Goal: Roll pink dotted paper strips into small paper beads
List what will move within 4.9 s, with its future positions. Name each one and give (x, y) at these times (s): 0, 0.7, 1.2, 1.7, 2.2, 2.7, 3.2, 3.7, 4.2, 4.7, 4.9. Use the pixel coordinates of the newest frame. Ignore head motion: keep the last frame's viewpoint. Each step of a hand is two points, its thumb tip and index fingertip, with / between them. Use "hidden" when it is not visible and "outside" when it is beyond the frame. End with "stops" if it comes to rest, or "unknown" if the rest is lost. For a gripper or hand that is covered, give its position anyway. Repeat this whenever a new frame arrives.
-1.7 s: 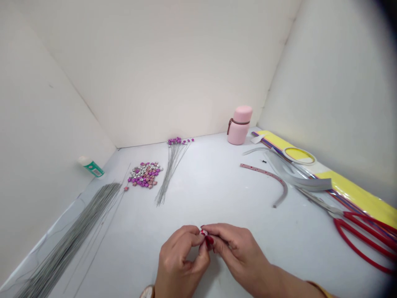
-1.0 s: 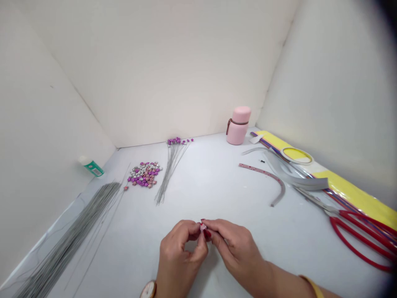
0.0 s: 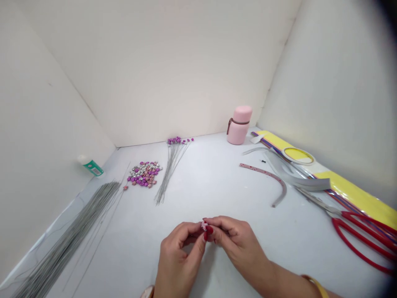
left hand: (204, 234)/(208, 228) (201, 235)/(206, 237) (202, 234)/(206, 230) (203, 235)/(208, 228) (202, 236)/(207, 230) (202, 235)/(206, 232) (203, 235)/(206, 229) (200, 236)/(207, 227) (199, 236)/(204, 234) (199, 234)/(206, 225) (202, 236)/(207, 228)

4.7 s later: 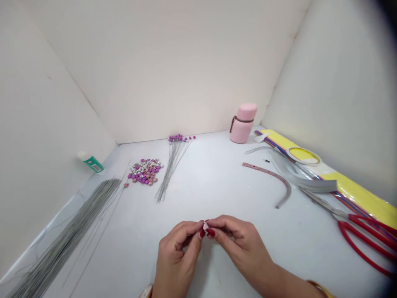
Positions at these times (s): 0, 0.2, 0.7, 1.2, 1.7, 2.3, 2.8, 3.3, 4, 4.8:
left hand: (201, 234)/(208, 226) (204, 237)/(209, 229) (202, 239)/(209, 234) (201, 235)/(207, 226) (201, 235)/(207, 230) (202, 236)/(208, 230) (201, 235)/(206, 238) (201, 234)/(209, 226) (202, 234)/(208, 237) (203, 234)/(209, 231)

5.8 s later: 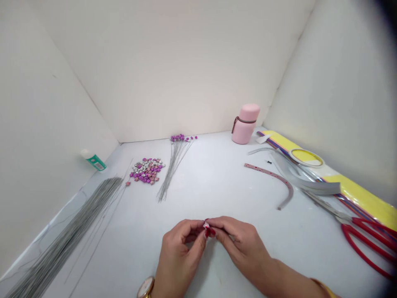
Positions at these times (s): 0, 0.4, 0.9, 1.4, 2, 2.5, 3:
left hand: (205, 233)/(210, 227) (203, 235)/(207, 241) (203, 233)/(209, 229) (204, 236)/(210, 237) (203, 235)/(211, 232) (201, 233)/(211, 228) (203, 232)/(211, 227)
right hand: (215, 229)/(204, 225) (215, 233)/(203, 233) (215, 231)/(202, 222) (215, 232)/(204, 229) (216, 230)/(203, 223) (215, 230)/(203, 223) (213, 228)/(204, 228)

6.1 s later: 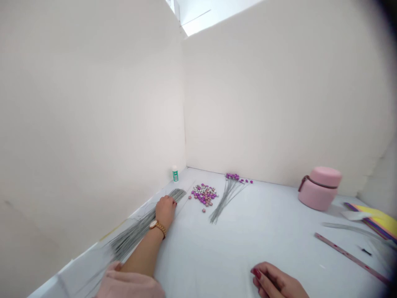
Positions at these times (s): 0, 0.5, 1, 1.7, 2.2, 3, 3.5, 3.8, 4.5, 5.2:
bundle of pink dotted paper strips: (360, 263) (360, 263) (360, 263) (360, 263) (371, 274) (273, 276) (276, 283) (278, 282) (321, 247) (369, 260)
single pink dotted paper strip: hidden hidden hidden hidden hidden hidden hidden hidden (251, 241) (242, 243)
left hand: (176, 203)/(175, 198) (182, 207)/(181, 202) (192, 207)/(190, 203) unknown

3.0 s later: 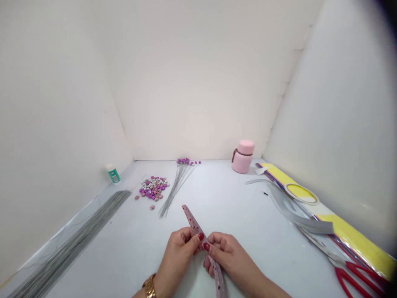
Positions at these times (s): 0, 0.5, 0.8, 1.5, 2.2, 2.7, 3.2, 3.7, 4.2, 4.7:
bundle of pink dotted paper strips: (211, 252) (213, 258) (215, 255) (243, 207) (267, 204) stops
single pink dotted paper strip: hidden hidden hidden (193, 227) (185, 233) (191, 240) (191, 233) (208, 253) (200, 238) (209, 246)
left hand: (205, 233)/(201, 249) (205, 235)/(205, 236) (204, 237)/(204, 228) (190, 227)/(192, 238) (189, 229)/(190, 239) (196, 235)/(196, 251) (192, 229)/(194, 245) (203, 250)/(199, 227) (199, 239)/(204, 239) (209, 249)/(218, 245)
right hand: (205, 241)/(205, 253) (205, 238)/(206, 247) (205, 240)/(207, 251) (243, 211)/(245, 206) (260, 203)/(266, 191) (235, 218)/(227, 219) (236, 218)/(231, 218) (226, 223)/(219, 223) (212, 233)/(209, 234) (211, 236)/(213, 237)

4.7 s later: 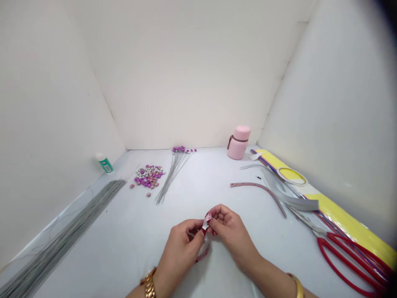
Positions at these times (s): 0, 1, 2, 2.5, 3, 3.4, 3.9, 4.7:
single pink dotted paper strip: (205, 227) (206, 231) (194, 224) (203, 230) (201, 236) (203, 236) (204, 235) (208, 235)
left hand: (205, 229)/(214, 226) (205, 223)/(206, 223) (186, 208)/(188, 215) (190, 211)/(191, 219) (197, 217)/(198, 225) (198, 219)/(199, 226) (198, 220)/(200, 227) (203, 228)/(213, 236)
right hand: (207, 217)/(209, 219) (205, 219)/(208, 221) (202, 236)/(196, 233) (213, 212)/(211, 215) (197, 228)/(203, 241) (200, 224)/(203, 241) (199, 226)/(200, 242) (205, 221)/(206, 227)

